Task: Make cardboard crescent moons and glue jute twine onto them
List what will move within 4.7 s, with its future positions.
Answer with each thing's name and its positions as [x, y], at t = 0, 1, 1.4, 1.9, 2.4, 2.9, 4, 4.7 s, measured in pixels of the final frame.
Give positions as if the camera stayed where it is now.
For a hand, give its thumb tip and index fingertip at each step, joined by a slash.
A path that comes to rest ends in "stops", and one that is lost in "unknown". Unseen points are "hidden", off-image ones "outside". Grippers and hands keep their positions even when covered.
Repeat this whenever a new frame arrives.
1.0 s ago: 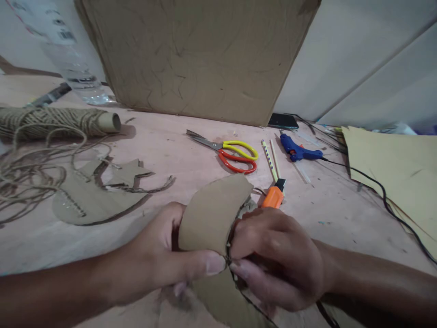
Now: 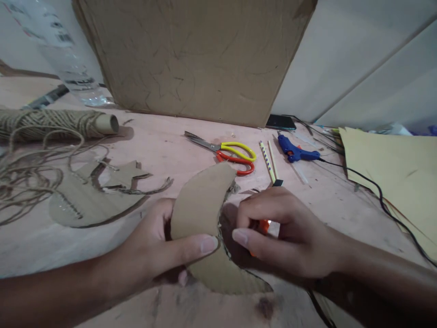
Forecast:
plain cardboard crescent moon: [197, 233] [203, 242] [199, 237] [208, 283] [188, 302] [189, 303] [199, 283] [198, 286]
left hand: [232, 260]/[213, 244] [229, 269]/[218, 252] [223, 250]/[221, 243] [222, 244]/[215, 255] [222, 240]/[199, 256] [226, 244]/[203, 267] [219, 222]/[204, 245] [216, 212]/[200, 234]
right hand: [231, 238]/[256, 254] [241, 257]/[253, 281] [246, 208]/[266, 234] [231, 237]/[250, 254] [215, 249]/[229, 262] [220, 261]/[228, 272] [218, 246]/[224, 252] [238, 257]/[245, 265]

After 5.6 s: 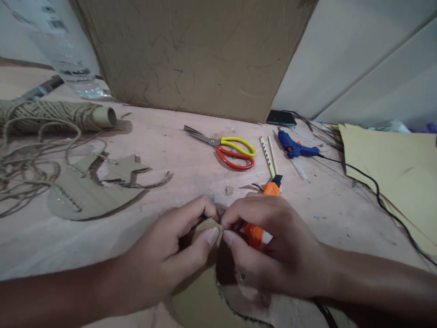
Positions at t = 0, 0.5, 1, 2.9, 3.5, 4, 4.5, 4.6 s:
plain cardboard crescent moon: [198, 296] [201, 317] [205, 297] [238, 268] [238, 256] [242, 255] [261, 288] [264, 296]
red and yellow handled scissors: [222, 147] [222, 147] [222, 147] [261, 239] [256, 225] [253, 221] [261, 236] [263, 240]
left hand: [222, 224]/[209, 242] [226, 241]/[217, 270] [235, 230]/[217, 237] [210, 197]/[183, 208] [208, 197]/[192, 210] [210, 202]/[200, 218] [213, 220]/[211, 234] [213, 223]/[211, 240]

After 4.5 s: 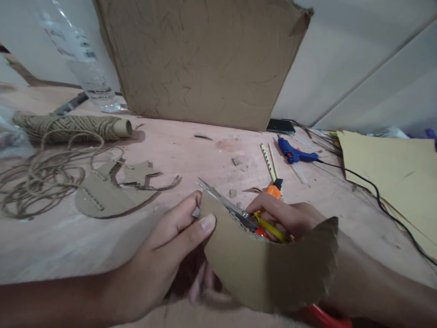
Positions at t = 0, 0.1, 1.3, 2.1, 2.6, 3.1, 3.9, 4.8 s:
plain cardboard crescent moon: [263, 273] [266, 280] [267, 276] [183, 223] [179, 195] [177, 196] [184, 222] [194, 237]
red and yellow handled scissors: [263, 231] [265, 235] [263, 235] [289, 197] [283, 205] [280, 204] [251, 157] [223, 144]
orange utility knife: [273, 194] [273, 194] [273, 194] [273, 194] [273, 194] [273, 194] [273, 194] [334, 254]
left hand: [221, 214]/[218, 230] [221, 217]/[218, 236] [221, 214]/[231, 222] [222, 202]/[206, 203] [226, 183]/[217, 188] [228, 189]/[219, 196] [219, 203]/[207, 202] [209, 243]/[219, 226]
right hand: [261, 255]/[248, 235] [254, 252]/[246, 232] [254, 253]/[241, 235] [260, 203]/[268, 193] [250, 233]/[257, 200] [245, 235]/[260, 211] [239, 162]/[244, 143] [296, 231]/[285, 229]

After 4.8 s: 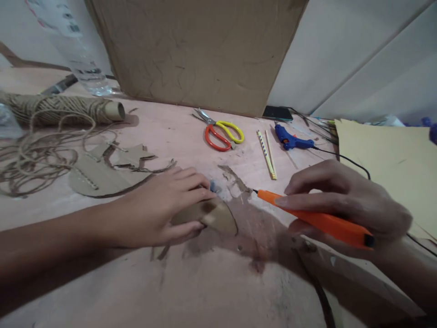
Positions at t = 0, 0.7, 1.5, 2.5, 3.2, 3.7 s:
orange utility knife: [315, 220] [289, 198] [230, 209] [231, 210] [273, 227] hidden
left hand: [202, 222]/[212, 206] [190, 230]/[227, 198] [197, 240]/[228, 198] [195, 236]/[229, 195] [191, 228]/[227, 193] [195, 225]/[218, 182]
right hand: [284, 205]/[274, 203] [287, 205]/[288, 207] [241, 208]/[253, 222] [249, 214]/[250, 221] [290, 233]/[279, 242] unknown

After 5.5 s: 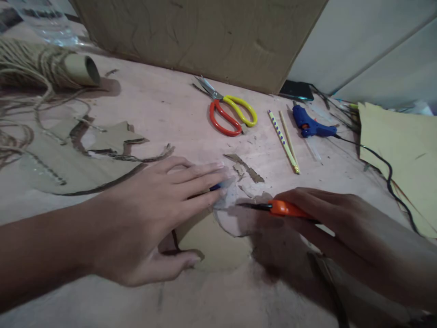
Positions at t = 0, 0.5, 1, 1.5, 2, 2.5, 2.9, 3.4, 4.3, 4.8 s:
plain cardboard crescent moon: [201, 237] [197, 235] [199, 237] [206, 236] [206, 236] [209, 236] [199, 229] [197, 260] [193, 294] [188, 294]
orange utility knife: [288, 210] [265, 223] [256, 229] [255, 232] [258, 223] [285, 175] [283, 167] [300, 157] stops
left hand: [195, 243]/[231, 195] [207, 239]/[212, 200] [211, 237]/[232, 189] [219, 247]/[229, 186] [224, 249]/[228, 188] [215, 249]/[234, 187] [203, 237]/[203, 181] [214, 233]/[209, 192] [235, 240]/[210, 233] unknown
right hand: [287, 218]/[279, 227] [276, 232]/[264, 236] [295, 249]/[260, 229] [285, 243]/[267, 243] [295, 226]/[266, 232] [283, 179]/[281, 181] [292, 178]/[280, 167] [196, 281]/[235, 253] [211, 323]/[242, 256] [220, 301]/[246, 255]

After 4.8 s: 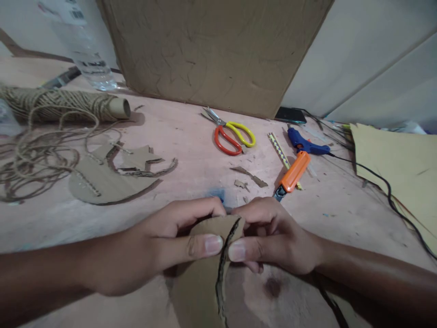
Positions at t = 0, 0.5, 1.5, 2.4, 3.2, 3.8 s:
plain cardboard crescent moon: [198, 284] [197, 280] [199, 270] [201, 283] [202, 267] [201, 263]
right hand: [223, 284]/[246, 259] [211, 270]/[234, 247] [209, 245]/[234, 251] [216, 240]/[242, 262] [217, 248]/[256, 265] [213, 252]/[246, 269]

